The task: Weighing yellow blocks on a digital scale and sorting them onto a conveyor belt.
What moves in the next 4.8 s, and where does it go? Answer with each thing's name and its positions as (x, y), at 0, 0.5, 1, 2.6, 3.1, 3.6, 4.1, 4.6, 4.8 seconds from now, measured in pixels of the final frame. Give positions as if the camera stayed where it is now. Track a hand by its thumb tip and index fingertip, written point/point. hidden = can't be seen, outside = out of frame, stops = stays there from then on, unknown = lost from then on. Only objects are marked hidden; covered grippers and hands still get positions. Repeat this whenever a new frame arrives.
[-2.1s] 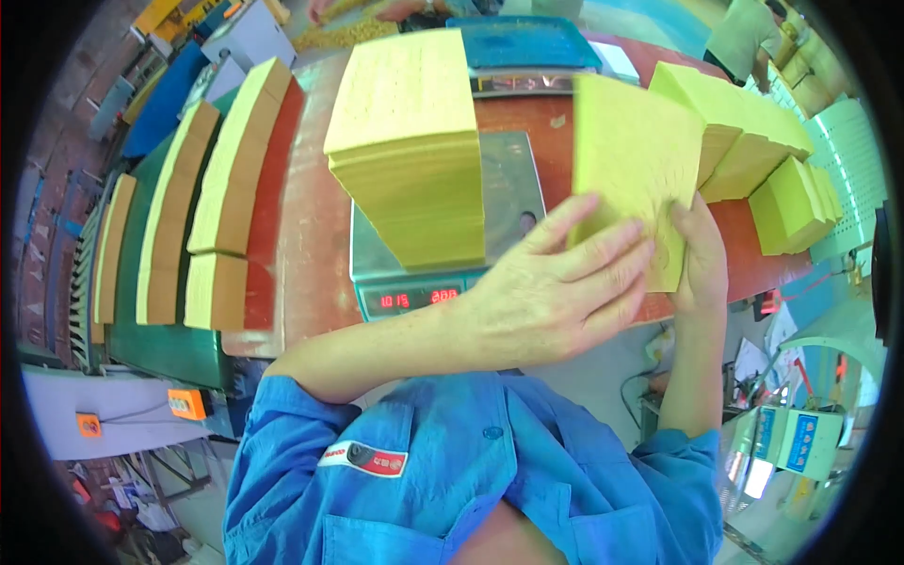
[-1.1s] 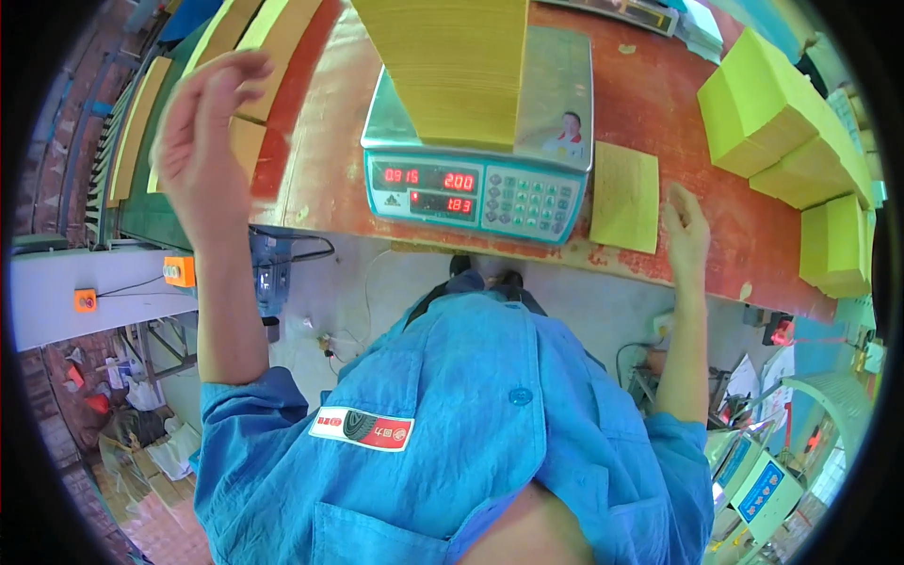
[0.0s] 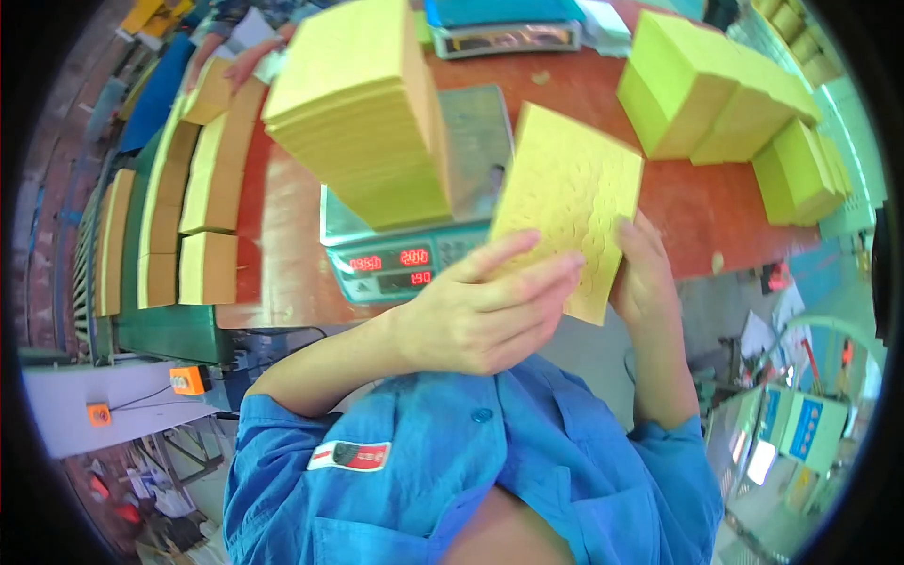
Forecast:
tall yellow paper stack: (364, 120) (364, 120) (364, 120) (364, 120) (364, 120) (379, 114) (365, 144) (483, 154) (649, 184)
thin bunch of yellow sheets: (568, 205) (581, 230) (570, 221) hidden hidden hidden hidden hidden hidden
thin bunch of yellow sheets: hidden hidden hidden (597, 216) (585, 233) stops
left hand: (532, 310)/(544, 298) (323, 282)/(337, 266) (209, 221)/(224, 201) (508, 323)/(521, 289) (294, 295)/(301, 287) (326, 19)/(345, 30) (284, 109)/(308, 107) (357, 96)/(393, 104) (597, 123)/(599, 139)
right hand: (615, 221)/(594, 179) (596, 226)/(589, 205) (583, 168)/(584, 140) (616, 204)/(607, 178) (607, 158)/(609, 132) (448, 72)/(427, 83) (442, 242)/(425, 248) (537, 225)/(509, 217) (675, 245)/(650, 236)

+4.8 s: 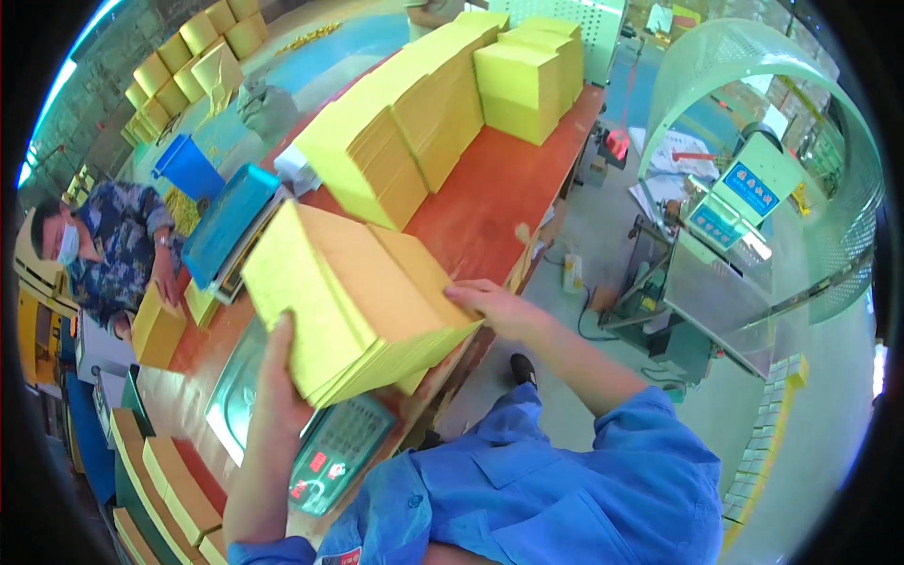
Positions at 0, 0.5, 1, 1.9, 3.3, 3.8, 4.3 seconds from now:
tall yellow paper stack: (353, 304) (479, 129) (494, 115) stops
yellow paper block: (231, 562) (231, 562) (231, 562) (231, 562) (229, 559) (296, 562) (230, 471)
left hand: (282, 315)/(310, 305) (463, 105)/(464, 125) (458, 118)/(447, 108) (505, 143)/(502, 91) outside outside (228, 480)/(234, 448)
right hand: (446, 289)/(433, 297) (519, 146)/(507, 157) (534, 188)/(535, 179) (537, 178)/(534, 169) (386, 526)/(383, 532) outside/(331, 560) (281, 526)/(222, 485)

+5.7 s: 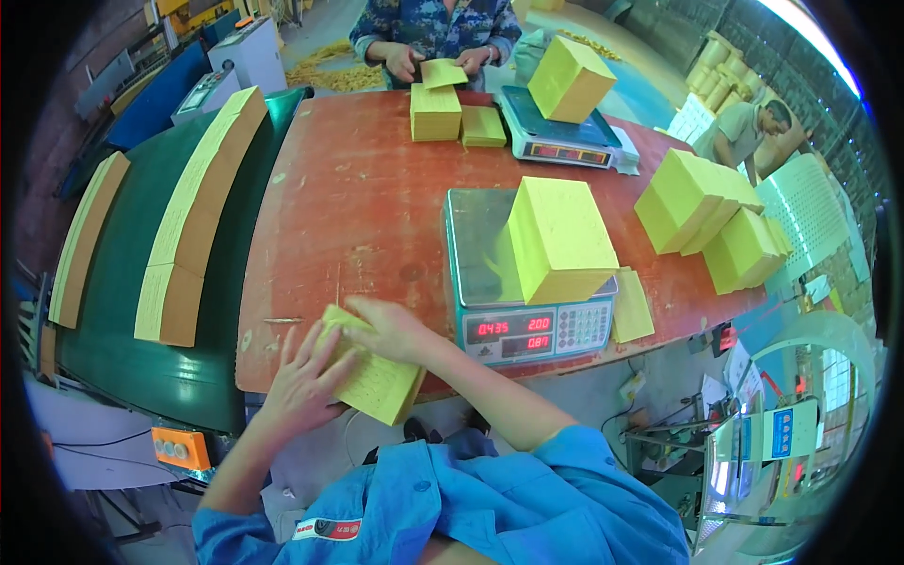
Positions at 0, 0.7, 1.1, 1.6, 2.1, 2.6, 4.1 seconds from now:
yellow paper block: (370, 367) (355, 393) (484, 248) (556, 188) (566, 193) (546, 181) (567, 187)
left hand: (346, 404)/(354, 349) (333, 412)/(323, 383) (433, 252)/(450, 236) (556, 145)/(535, 156) (554, 154)/(532, 166) (517, 174)/(522, 171) (333, 312)/(359, 307)
right hand: (351, 321)/(351, 286) (360, 376)/(371, 341) (582, 259)/(550, 265) (601, 183)/(580, 192) (601, 195)/(581, 203) (592, 180)/(552, 181) (637, 373)/(622, 364)

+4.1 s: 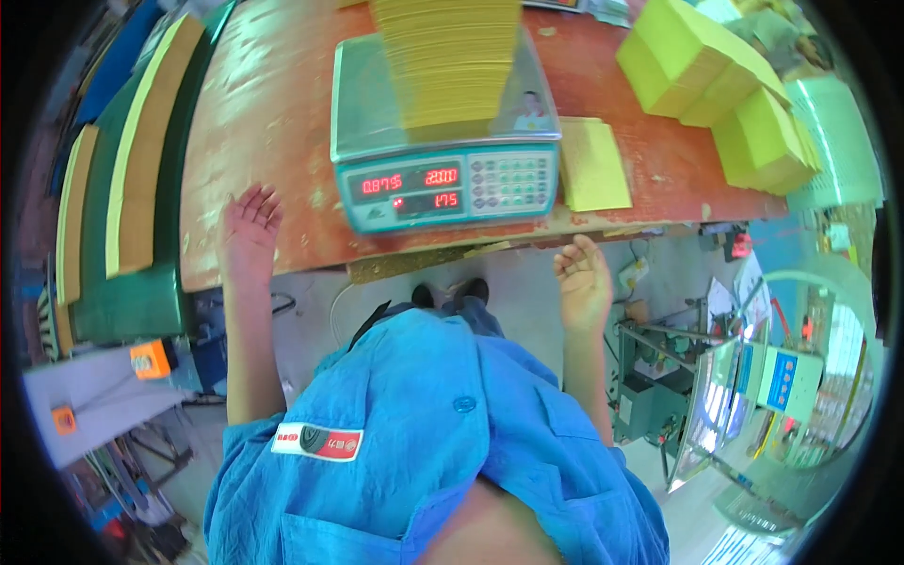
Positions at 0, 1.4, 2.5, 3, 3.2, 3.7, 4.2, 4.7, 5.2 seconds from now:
thin bunch of yellow sheets: hidden outside (290, 222) (297, 260) (292, 260) (320, 109) outside outside outside
left hand: (227, 199)/(258, 188) outside (244, 258)/(244, 256) (294, 382)/(285, 344) (299, 340)/(302, 314) (211, 145)/(226, 140) outside outside outside
right hand: (599, 254)/(579, 239) (547, 260)/(540, 263) (375, 214)/(339, 252) (324, 246)/(307, 234) (326, 264)/(304, 233) (444, 106)/(429, 86) outside outside outside

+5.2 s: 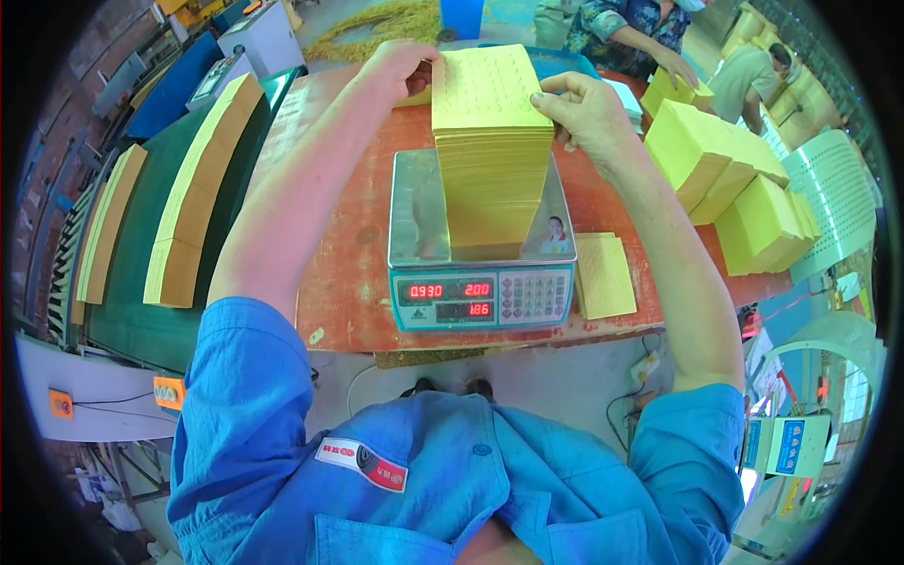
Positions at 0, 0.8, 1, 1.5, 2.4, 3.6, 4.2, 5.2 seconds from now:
yellow paper block: (490, 219) (490, 219) (490, 219) (490, 219) (479, 230) (720, 255) (717, 244) (717, 244)
yellow paper block: (493, 151) (493, 151) (493, 151) (493, 151) (463, 167) (752, 228) (742, 224) (742, 224)
left hand: (439, 51)/(437, 55) (239, 196)/(246, 191) (232, 207)/(237, 205) (295, 119)/(308, 126) (417, 123)/(431, 142) (748, 224)/(717, 218) (390, 306)/(389, 294) (196, 405)/(179, 394)
right hand: (533, 97)/(537, 95) (661, 213)/(646, 212) (648, 210)/(632, 210) (588, 178)/(571, 179) (495, 274)/(470, 271) (725, 300)/(729, 287) (590, 335)/(582, 334) (319, 403)/(312, 405)

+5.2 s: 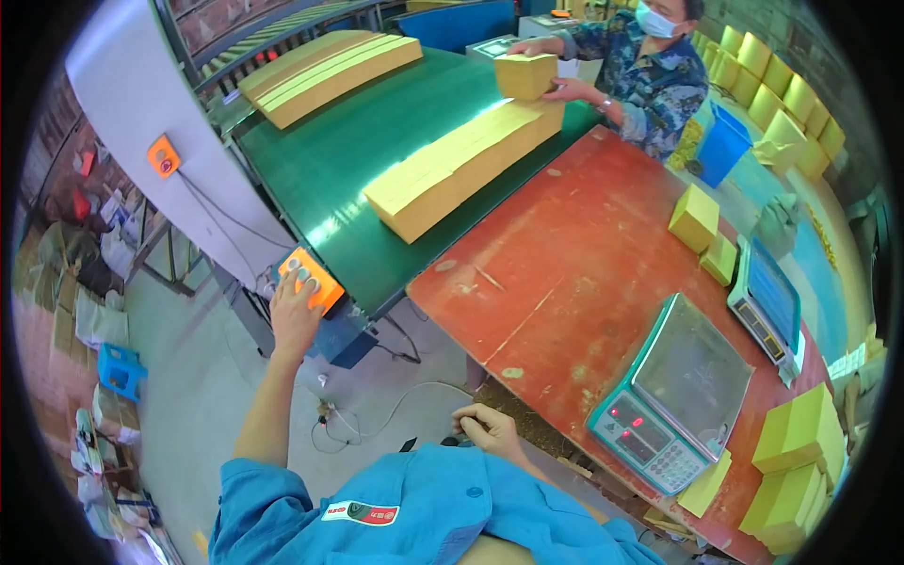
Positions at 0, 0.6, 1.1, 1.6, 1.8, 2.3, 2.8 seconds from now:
yellow paper block: (407, 202) (407, 202) (407, 202) (407, 202) (407, 202) (474, 249) (521, 351)
left hand: (320, 308)/(313, 285) (307, 309)/(302, 284) (297, 306)/(295, 281) (301, 307)/(299, 284) (305, 301)/(303, 282) (467, 226)/(447, 225) (511, 319)/(520, 313)
right hand: (465, 421)/(455, 417) (497, 409)/(489, 405) (502, 413)/(494, 409) (490, 411)/(482, 407) (486, 407)/(478, 402) (462, 401)/(452, 392) (519, 432)/(559, 386)

